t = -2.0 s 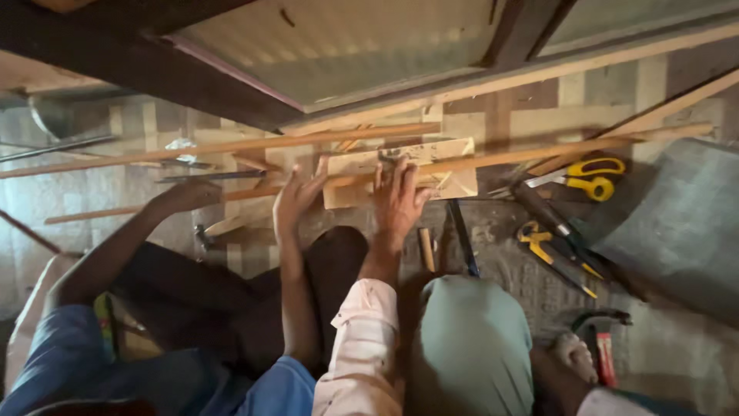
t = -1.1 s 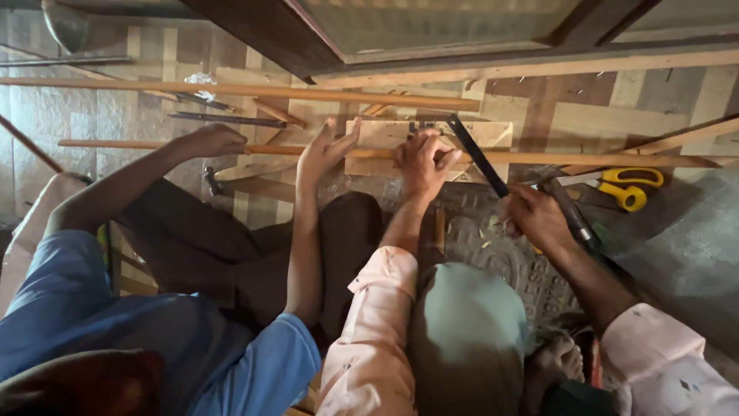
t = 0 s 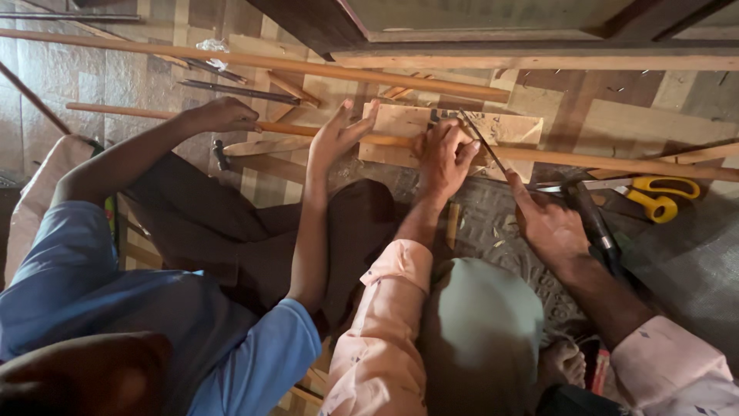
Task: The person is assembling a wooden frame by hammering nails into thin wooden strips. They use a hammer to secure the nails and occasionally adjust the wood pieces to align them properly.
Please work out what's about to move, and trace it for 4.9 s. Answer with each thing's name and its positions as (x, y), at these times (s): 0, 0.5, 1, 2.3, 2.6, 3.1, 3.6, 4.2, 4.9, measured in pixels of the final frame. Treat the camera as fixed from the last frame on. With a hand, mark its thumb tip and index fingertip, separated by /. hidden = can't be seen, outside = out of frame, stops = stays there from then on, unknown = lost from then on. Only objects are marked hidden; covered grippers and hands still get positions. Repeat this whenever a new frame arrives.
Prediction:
hand saw with yellow handle: (497, 159) (495, 157) (491, 151) (494, 151) (504, 164) (497, 150) (489, 141) (494, 151) (510, 159)
right hand: (526, 212)/(512, 172) (521, 208)/(510, 169) (519, 197)/(508, 163) (524, 202)/(512, 168) (524, 208)/(515, 169) (523, 200)/(511, 166) (526, 192)/(515, 161) (518, 191)/(520, 166) (546, 220)/(536, 181)

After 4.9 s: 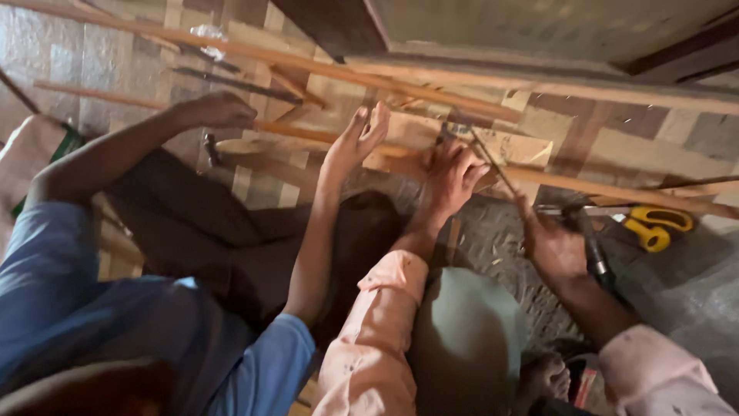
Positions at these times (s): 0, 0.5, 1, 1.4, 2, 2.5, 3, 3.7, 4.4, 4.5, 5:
hand saw with yellow handle: (506, 180) (499, 180) (504, 186) (501, 181) (498, 176) (505, 182) (481, 150) (478, 144) (479, 140) (487, 157) (507, 190)
right hand: (537, 244)/(530, 205) (524, 224)/(511, 185) (529, 228)/(515, 194) (525, 227)/(514, 194) (523, 217)/(511, 185) (531, 216)/(518, 193) (528, 213)/(518, 189) (524, 216)/(516, 188) (523, 218)/(514, 189) (522, 218)/(515, 190) (530, 230)/(516, 199)

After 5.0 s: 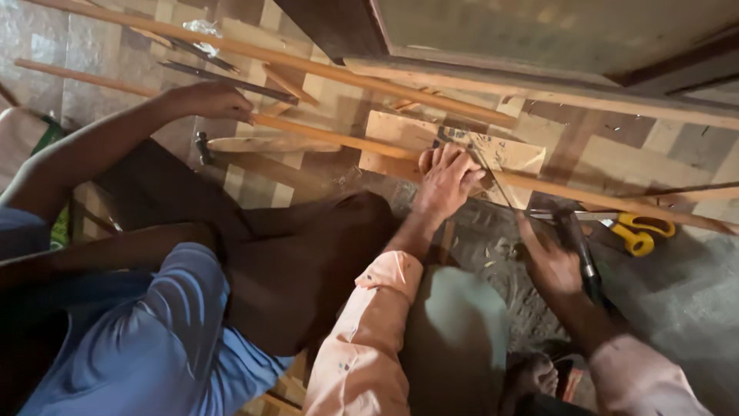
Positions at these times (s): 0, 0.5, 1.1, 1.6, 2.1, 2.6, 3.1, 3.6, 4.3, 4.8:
hand saw with yellow handle: (500, 190) (473, 140) (502, 186) (477, 140) (505, 188) (485, 145) (496, 168) (502, 180) (505, 191) (481, 146)
right hand: (522, 230)/(509, 198) (519, 214)/(508, 187) (524, 224)/(512, 194) (530, 236)/(518, 203) (524, 231)/(518, 196) (523, 220)/(516, 193) (522, 229)/(517, 195) (526, 221)/(514, 193) (524, 221)/(511, 191) (522, 212)/(515, 194)

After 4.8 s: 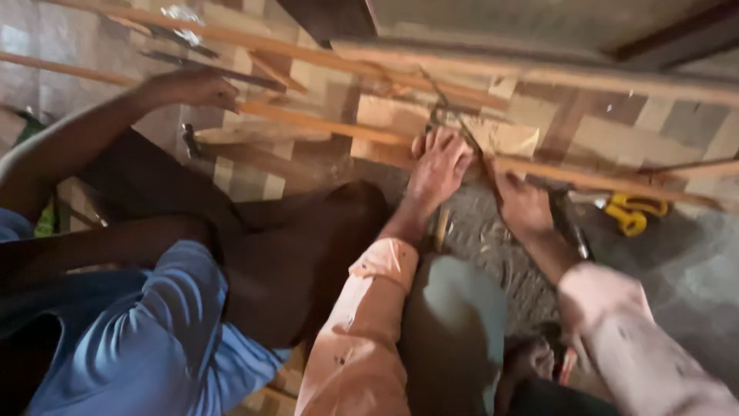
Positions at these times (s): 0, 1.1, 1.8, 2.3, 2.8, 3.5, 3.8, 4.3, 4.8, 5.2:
hand saw with yellow handle: (468, 132) (469, 133) (471, 126) (497, 168) (479, 133) (484, 142) (491, 166) (580, 175) (607, 129) (607, 129)
long thin wooden strip: (363, 133) (362, 133) (361, 124) (361, 129) (362, 125) (361, 125) (252, 107) (242, 103) (254, 106) (269, 107)
left hand: (470, 159)/(467, 153) (471, 154)/(467, 147) (475, 151)/(471, 144) (477, 153)/(470, 148) (480, 155)/(473, 148) (480, 152)/(472, 147) (475, 153)/(469, 147) (475, 151)/(464, 144) (452, 146)/(458, 140) (379, 120)/(368, 103)
right hand: (511, 197)/(503, 179) (515, 188)/(504, 165) (514, 190)/(505, 168) (511, 199)/(504, 174) (511, 194)/(501, 165) (515, 208)/(506, 177) (515, 214)/(504, 174) (587, 183)/(600, 162) (501, 275)/(491, 258) (449, 251)/(445, 238)

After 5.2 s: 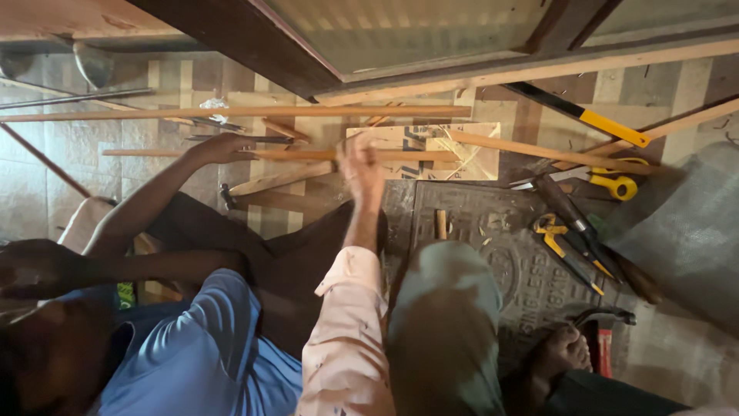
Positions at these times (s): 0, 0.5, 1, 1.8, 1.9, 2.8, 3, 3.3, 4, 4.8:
shorter wooden strip offcut: (557, 154) (557, 154) (557, 154) (557, 154) (557, 154) (557, 154) (557, 154) (557, 154) (549, 113) (570, 89)
claw hammer with red handle: (603, 349) (603, 349) (603, 349) (603, 349) (603, 349) (603, 349) (603, 349) (603, 349) (603, 349) (614, 359)
left hand: (371, 146)/(359, 134) (371, 153)/(361, 141) (374, 165)/(370, 160) (429, 246)/(410, 210) (431, 250)/(411, 212) (413, 182)/(418, 169) (417, 192)/(421, 173) (398, 194)/(402, 183) (388, 170)/(387, 166) (428, 151)/(428, 147)
right hand: (437, 241)/(434, 232) (410, 242)/(411, 234) (415, 262)/(419, 253) (407, 146)/(405, 147) (411, 145)/(405, 145) (430, 177)/(428, 160) (436, 190)/(432, 174) (420, 148)/(419, 141) (540, 130)/(544, 110) (574, 351)/(573, 359)

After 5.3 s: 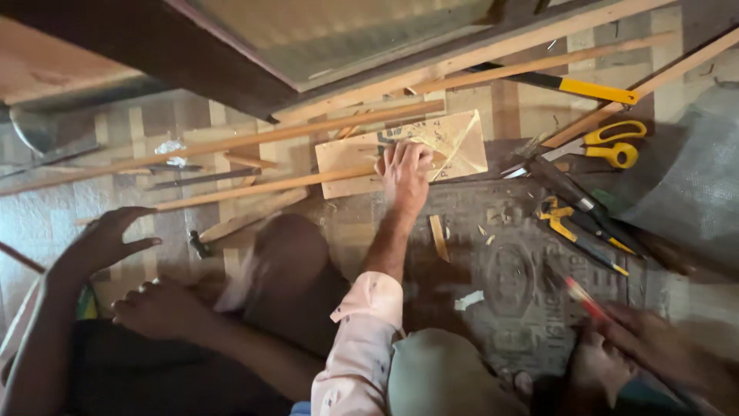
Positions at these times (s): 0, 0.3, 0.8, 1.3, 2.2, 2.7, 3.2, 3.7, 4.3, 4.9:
long thin wooden strip: (261, 188) (256, 189) (270, 183) (280, 182) (271, 191) stops
claw hammer with red handle: (583, 298) (523, 224) (596, 130) (668, 132) (494, 311) (501, 325) stops
left hand: (427, 157)/(427, 152) (424, 158)/(423, 154) (419, 156)/(420, 152) (429, 155)/(430, 149) (471, 226)/(474, 219) (515, 229)/(514, 220) (515, 229)/(517, 218) (476, 189)/(492, 191) (466, 201)/(469, 195) (399, 198)/(410, 212)
right hand: (575, 339)/(585, 340) (533, 254)/(545, 255) (589, 160)/(614, 158) (621, 148)/(623, 151) (531, 326)/(519, 305) (600, 308)/(557, 271) (608, 302)/(603, 296) (662, 46)/(664, 58) (455, 221)/(457, 149) (576, 98)/(564, 102)

